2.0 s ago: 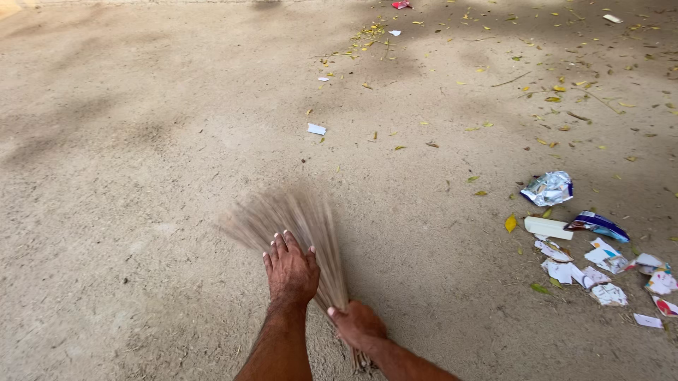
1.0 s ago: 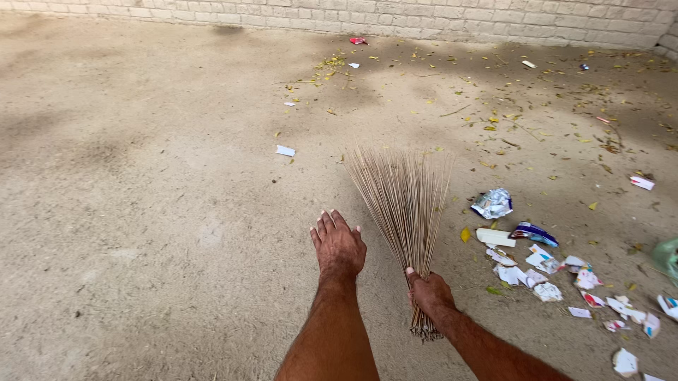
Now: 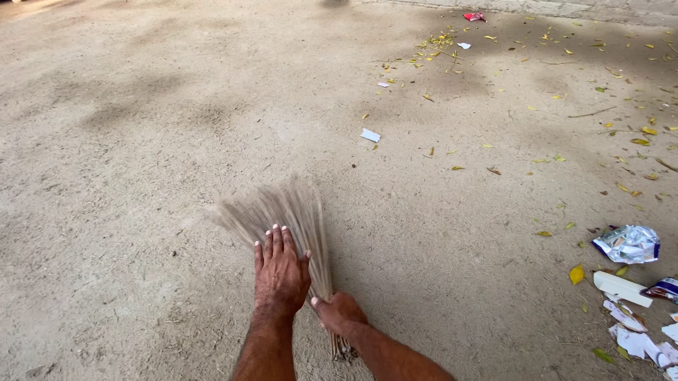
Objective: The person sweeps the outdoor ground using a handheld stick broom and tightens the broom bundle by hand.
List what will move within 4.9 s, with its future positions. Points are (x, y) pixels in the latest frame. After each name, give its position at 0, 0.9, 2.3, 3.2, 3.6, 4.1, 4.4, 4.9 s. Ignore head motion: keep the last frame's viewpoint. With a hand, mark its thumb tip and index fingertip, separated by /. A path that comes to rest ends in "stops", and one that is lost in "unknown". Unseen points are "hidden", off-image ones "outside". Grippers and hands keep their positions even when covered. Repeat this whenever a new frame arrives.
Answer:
stick broom: (307, 254) (384, 216) (333, 232) (407, 205) (270, 230) (466, 230) (534, 260) (466, 217)
long white paper scrap: (371, 134) (371, 134) (371, 134) (371, 134) (371, 134) (450, 111) (471, 109) (471, 109)
left hand: (305, 249)/(282, 229) (307, 254)/(285, 233) (318, 228)/(293, 210) (376, 204)/(356, 181) (332, 208)/(308, 192) (382, 211)/(359, 190) (432, 213)/(407, 192) (416, 185)/(394, 164)
right hand: (311, 304)/(324, 324) (372, 252)/(371, 271) (340, 276)/(345, 298) (396, 238)/(394, 260) (303, 284)/(317, 293) (451, 266)/(445, 289) (511, 300)/(515, 325) (452, 253)/(458, 275)

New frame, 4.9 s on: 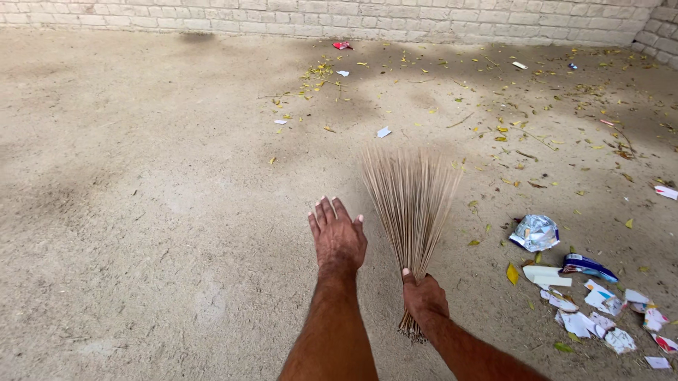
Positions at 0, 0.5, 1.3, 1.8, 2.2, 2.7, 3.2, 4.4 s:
stick broom: (411, 233) (274, 258) (306, 247) (395, 212) (280, 238) (257, 254) (368, 208) (315, 236)
left hand: (361, 215)/(334, 198) (278, 263)/(250, 247) (227, 288)/(198, 274) (235, 296)/(205, 281) (222, 308)/(192, 292) (200, 290)/(170, 273) (248, 254)/(229, 235) (273, 219)/(254, 197)
right hand: (408, 271)/(418, 291) (284, 322)/(299, 333) (317, 284)/(326, 306) (380, 252)/(382, 269) (288, 280)/(296, 291) (268, 293)/(280, 312) (358, 243)/(356, 263) (327, 278)/(333, 299)

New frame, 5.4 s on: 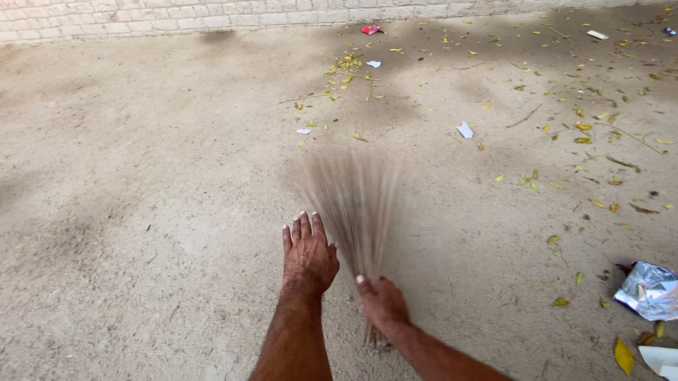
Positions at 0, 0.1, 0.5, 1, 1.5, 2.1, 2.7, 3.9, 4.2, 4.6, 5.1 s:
stick broom: (359, 233) (323, 237) (309, 256) (479, 245) (441, 215) (236, 249) (313, 232) (279, 234) (363, 200) (324, 201) (150, 281)
left hand: (333, 244)/(311, 216) (322, 245)/(300, 217) (302, 252)/(281, 226) (382, 231)/(360, 204) (408, 216)/(388, 184) (288, 251)/(269, 225) (266, 262)/(244, 239) (247, 271)/(225, 250) (254, 261)/(232, 243) (257, 258)/(234, 240) (232, 236)/(204, 221)
right hand: (359, 277)/(366, 304) (320, 296)/(337, 295) (319, 309)/(332, 327) (466, 288)/(479, 312) (434, 262)/(444, 285) (272, 304)/(290, 314) (331, 273)/(339, 295) (297, 270)/(309, 285) (356, 238)/(362, 257) (318, 246)/(323, 261) (218, 309)/(235, 319)

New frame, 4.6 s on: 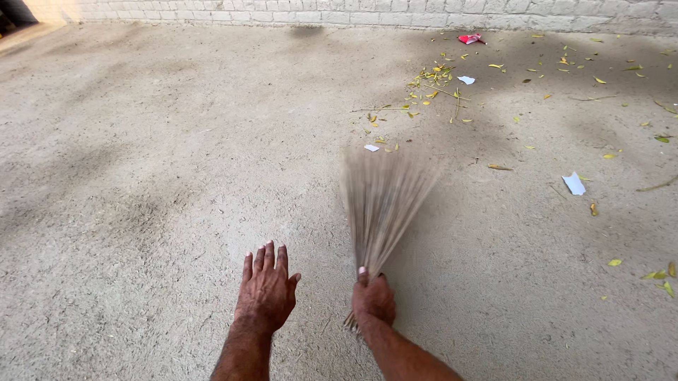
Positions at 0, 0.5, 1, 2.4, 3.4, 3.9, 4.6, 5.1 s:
stick broom: (379, 224) (197, 263) (329, 234) (354, 243) (487, 229) (415, 222) (414, 235) (468, 212)
small white paper scrap: (372, 147) (372, 147) (372, 147) (372, 147) (372, 147) (372, 147) (392, 155) (438, 151)
left hand: (296, 273)/(279, 247) (278, 246)/(255, 222) (330, 251)/(307, 231) (353, 237)/(335, 219) (462, 212)/(445, 186) (389, 227)/(372, 205) (330, 241)/(314, 223) (320, 242)/(302, 224)
right hand: (362, 271)/(363, 288) (249, 308)/(263, 322) (336, 276)/(342, 297) (353, 293)/(360, 318) (473, 272)/(466, 296) (408, 263)/(413, 285) (412, 280)/(416, 302) (446, 253)/(441, 276)

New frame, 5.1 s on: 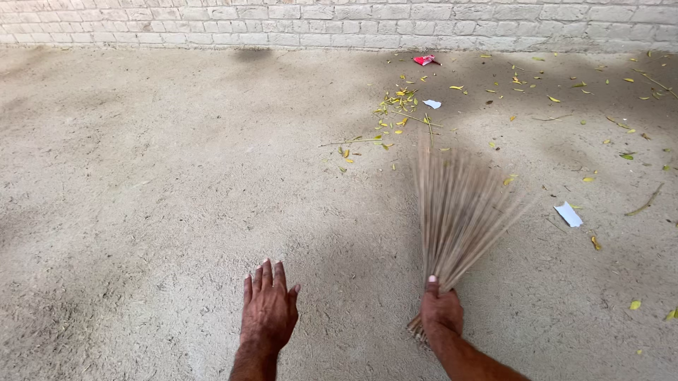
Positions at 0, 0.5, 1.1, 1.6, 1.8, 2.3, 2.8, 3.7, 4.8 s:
stick broom: (452, 233) (313, 245) (400, 223) (318, 239) (330, 245) (471, 224) (436, 213) (567, 263) (527, 260)
small white paper scrap: (423, 179) (469, 172) (469, 172) (469, 172) (469, 172) (469, 172) (469, 172) (469, 172) (575, 191)
left hand: (297, 285)/(275, 264) (272, 301)/(247, 282) (275, 268)/(247, 249) (316, 233)/(293, 211) (330, 230)/(308, 209) (368, 207)/(345, 185) (369, 207)/(349, 185) (376, 213)/(360, 189) (382, 210)/(364, 187)
right hand: (433, 279)/(430, 303) (322, 289)/(335, 306) (370, 272)/(367, 292) (321, 285)/(334, 303) (337, 289)/(351, 306) (465, 261)/(476, 282) (429, 252)/(428, 268) (540, 308)/(535, 337) (508, 297)/(503, 324)

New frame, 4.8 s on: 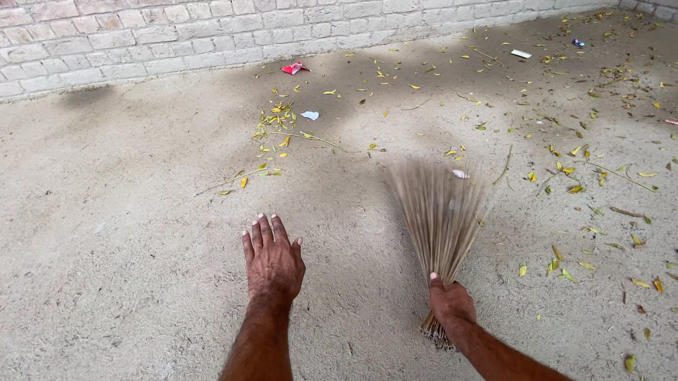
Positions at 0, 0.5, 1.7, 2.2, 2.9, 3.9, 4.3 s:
stick broom: (440, 238) (313, 236) (422, 221) (317, 220) (343, 236) (241, 263) (348, 210)
small white paper scrap: (461, 174) (483, 194) stops
left hand: (297, 239)/(272, 218) (291, 238)/(267, 217) (371, 226)/(350, 203) (316, 236)/(294, 215) (238, 276)/(213, 257) (182, 283)/(156, 262) (193, 277)/(169, 259)
right hand: (433, 277)/(435, 303) (315, 283)/(331, 310) (423, 262)/(425, 287) (329, 273)/(330, 289) (347, 277)/(355, 296) (257, 298)/(271, 317) (324, 253)/(329, 275)

